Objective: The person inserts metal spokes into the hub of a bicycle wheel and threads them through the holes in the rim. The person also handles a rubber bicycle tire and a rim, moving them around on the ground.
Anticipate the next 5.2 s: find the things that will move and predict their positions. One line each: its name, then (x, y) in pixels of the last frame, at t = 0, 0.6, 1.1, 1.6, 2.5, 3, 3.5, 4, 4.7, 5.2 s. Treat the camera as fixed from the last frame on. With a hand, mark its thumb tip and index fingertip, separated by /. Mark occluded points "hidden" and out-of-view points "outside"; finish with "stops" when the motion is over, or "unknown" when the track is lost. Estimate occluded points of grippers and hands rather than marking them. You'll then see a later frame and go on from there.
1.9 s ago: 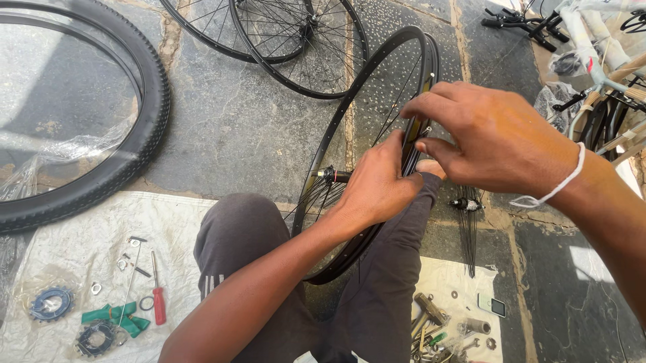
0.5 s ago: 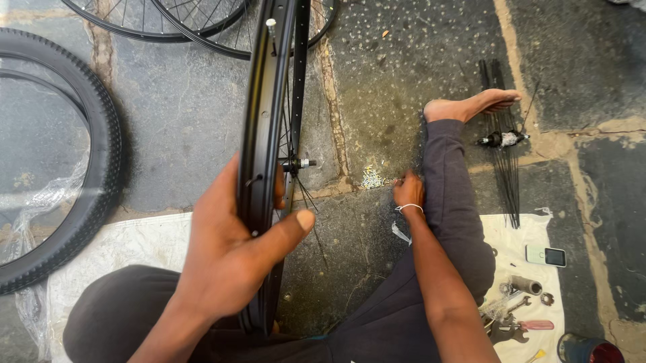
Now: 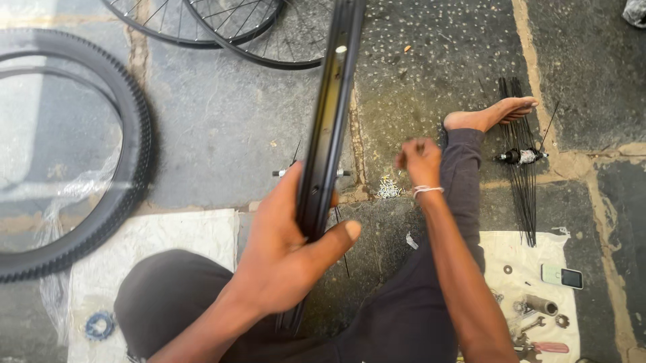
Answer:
black bicycle rim with hub and spokes: (323, 151) (316, 170) (317, 168) (316, 168) (314, 170) (309, 175) (315, 139) (302, 133) (284, 132) (280, 131)
small silver spoke nipple: hidden (364, 159) hidden hidden hidden (305, 134) (286, 77) (270, 52) (236, 46) (223, 46)
left hand: (353, 227)/(331, 189) (381, 192)/(356, 164) (388, 185)/(368, 153) (384, 189)/(367, 155) (371, 194)/(352, 165) (340, 197)/(318, 128) (294, 226)/(275, 184) (302, 205)/(277, 182) (280, 191)/(259, 172) (274, 190)/(252, 174)
right hand: (403, 146)/(404, 144) (368, 159)/(349, 141) (382, 159)/(406, 143) (362, 167)/(419, 156) (347, 167)/(378, 133) (323, 188)/(338, 165) (288, 209)/(286, 186) (297, 145)/(305, 157) (292, 153)/(296, 155) (286, 142)/(292, 149)

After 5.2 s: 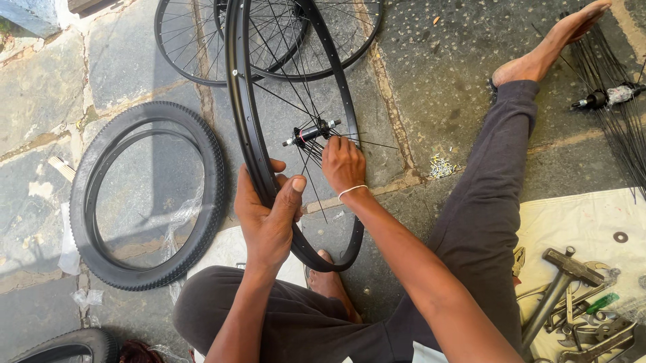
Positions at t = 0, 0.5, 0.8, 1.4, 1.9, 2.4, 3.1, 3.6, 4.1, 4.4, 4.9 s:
black bicycle rim with hub and spokes: (296, 129) (295, 129) (297, 128) (308, 129) (316, 135) (314, 136) (318, 136) (323, 136) (315, 149) (312, 149) (321, 146)
small silver spoke nipple: (234, 73) (233, 70) (237, 73) (263, 72) (282, 63) (273, 63) (285, 63) (289, 66) (280, 56) (286, 87) (321, 62)
left hand: (299, 179)/(281, 170) (297, 177)/(281, 168) (305, 180)/(288, 160) (328, 190)/(301, 154) (333, 184)/(311, 158) (328, 183)/(306, 155) (334, 187)/(314, 156) (335, 195)/(323, 154) (334, 202)/(308, 175) (339, 229)/(314, 206) (362, 208)/(339, 172)
right hand: (327, 143)/(334, 148) (334, 145)/(338, 149) (329, 163)/(325, 162) (317, 156)/(315, 153) (336, 185)/(331, 178) (325, 171)/(317, 182) (332, 172)/(325, 180) (333, 176)/(323, 184) (449, 160)/(453, 158) (451, 149)/(458, 147) (438, 93)/(434, 92)

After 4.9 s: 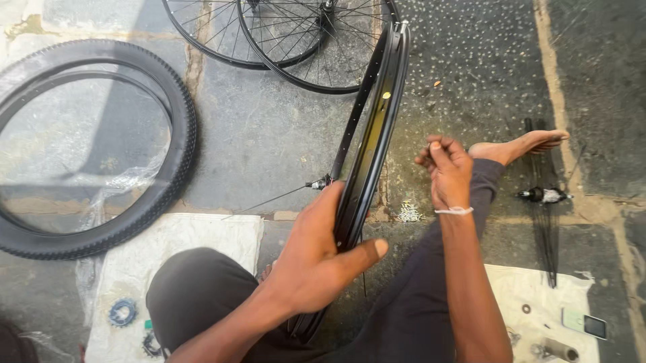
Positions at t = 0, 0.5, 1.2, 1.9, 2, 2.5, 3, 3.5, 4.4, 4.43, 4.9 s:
black bicycle rim with hub and spokes: (355, 171) (352, 191) (349, 190) (349, 192) (350, 191) (352, 191) (353, 193) (351, 193) (350, 174) (350, 172) (336, 159)
small silver spoke nipple: (387, 96) (421, 79) (426, 79) (428, 81) (429, 80) (432, 80) (433, 81) (431, 83) hidden hidden hidden
small silver spoke nipple: hidden (413, 176) (404, 178) hidden hidden hidden hidden (413, 180) (370, 80) (369, 73) (333, 77)
left hand: (381, 244)/(362, 201) (414, 222)/(389, 198) (417, 219)/(399, 187) (419, 217)/(405, 185) (419, 219)/(406, 187) (419, 220)/(408, 182) (420, 223)/(408, 177) (414, 224)/(402, 188) (369, 248)/(365, 190) (371, 248)/(367, 183) (356, 274)/(340, 186)
right hand: (433, 149)/(429, 146) (417, 180)/(422, 155) (419, 184)/(397, 164) (418, 191)/(394, 169) (421, 193)/(395, 171) (393, 201)/(420, 178) (404, 189)/(458, 188) (411, 182)/(436, 166) (442, 169)/(446, 171) (438, 185)/(442, 185) (398, 207)/(402, 200)

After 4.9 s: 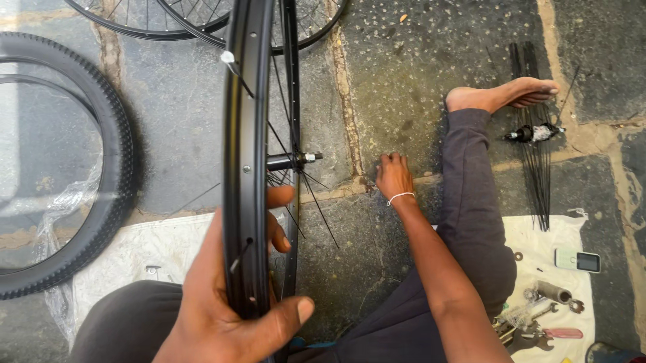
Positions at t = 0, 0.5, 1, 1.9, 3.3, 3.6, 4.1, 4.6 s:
black bicycle rim with hub and spokes: (260, 166) (276, 172) (289, 193) (290, 193) (285, 199) (281, 208) (246, 157) (259, 153)
small silver spoke nipple: (228, 57) (287, 72) (331, 37) (363, 44) (344, 56) (307, 71) hidden hidden
small silver spoke nipple: hidden hidden (328, 223) hidden hidden (310, 207) (190, 116) (204, 51)
left hand: (304, 306)/(276, 196) (315, 300)/(304, 186) (350, 258)/(310, 138) (369, 253)/(333, 136) (348, 260)/(331, 154) (321, 266)/(296, 160) (232, 212)/(140, 87) (259, 245)/(226, 212)
right hand: (379, 169)/(382, 160) (378, 164)/(386, 156) (347, 233)/(335, 229) (362, 219)/(387, 204) (312, 250)/(342, 237) (314, 241)/(369, 215) (296, 206)/(310, 180) (263, 180)/(264, 175)

